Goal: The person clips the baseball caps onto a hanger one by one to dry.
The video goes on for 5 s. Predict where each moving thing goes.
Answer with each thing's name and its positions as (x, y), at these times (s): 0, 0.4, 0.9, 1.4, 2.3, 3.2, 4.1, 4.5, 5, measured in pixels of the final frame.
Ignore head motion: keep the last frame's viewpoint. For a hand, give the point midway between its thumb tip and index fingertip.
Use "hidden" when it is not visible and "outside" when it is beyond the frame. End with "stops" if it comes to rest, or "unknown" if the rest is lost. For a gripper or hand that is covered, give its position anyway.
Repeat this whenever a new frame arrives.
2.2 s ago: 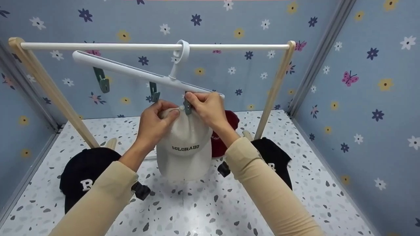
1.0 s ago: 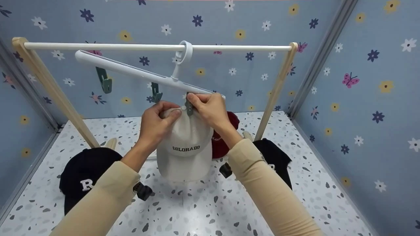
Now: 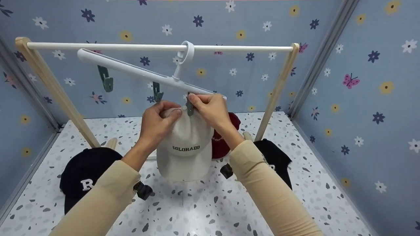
white Colorado baseball cap: (185, 144) (186, 144) (185, 144) (186, 144) (186, 143) (184, 137) (183, 133) stops
left hand: (176, 106) (176, 106) (176, 106) (176, 106) (175, 105) (167, 106) (134, 122) (121, 130) (106, 136)
right hand: (183, 95) (184, 95) (184, 95) (183, 95) (183, 95) (190, 103) (197, 116) (196, 123) (193, 131)

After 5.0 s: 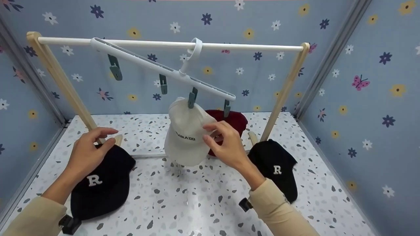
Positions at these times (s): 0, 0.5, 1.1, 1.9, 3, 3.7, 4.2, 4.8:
black baseball cap with white R: (101, 180) (101, 180) (101, 180) (101, 179) (103, 182) (106, 180) (113, 173) (125, 169)
left hand: (112, 132) (100, 138) (88, 142) (88, 144) (87, 147) (95, 146) (104, 146) (115, 142)
right hand: (199, 130) (192, 139) (186, 145) (183, 151) (180, 152) (178, 150) (176, 149) (167, 143)

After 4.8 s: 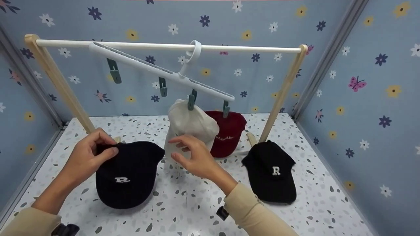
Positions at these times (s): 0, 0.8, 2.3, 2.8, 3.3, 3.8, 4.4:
black baseball cap with white R: (127, 173) (138, 171) (151, 162) (152, 155) (155, 148) (156, 143) (158, 138)
left hand: (113, 144) (127, 140) (135, 132) (136, 124) (140, 114) (142, 108) (146, 102)
right hand: (166, 145) (153, 136) (157, 132) (159, 124) (163, 116) (164, 111) (167, 105)

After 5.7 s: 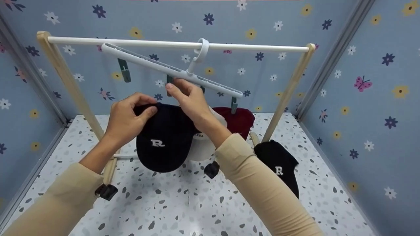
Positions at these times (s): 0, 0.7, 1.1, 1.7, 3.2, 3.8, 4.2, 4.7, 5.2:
white hanger with green clips: (180, 73) (178, 76) (178, 78) (179, 80) (182, 81) stops

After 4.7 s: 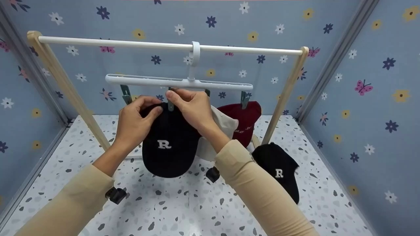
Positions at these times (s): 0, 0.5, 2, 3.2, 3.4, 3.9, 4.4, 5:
left hand: (157, 102) (157, 103) (153, 105) (142, 104) (140, 105) (132, 113) (151, 131) (179, 141)
right hand: (164, 89) (165, 90) (168, 90) (190, 108) (196, 111) (217, 117) (241, 120) (256, 129)

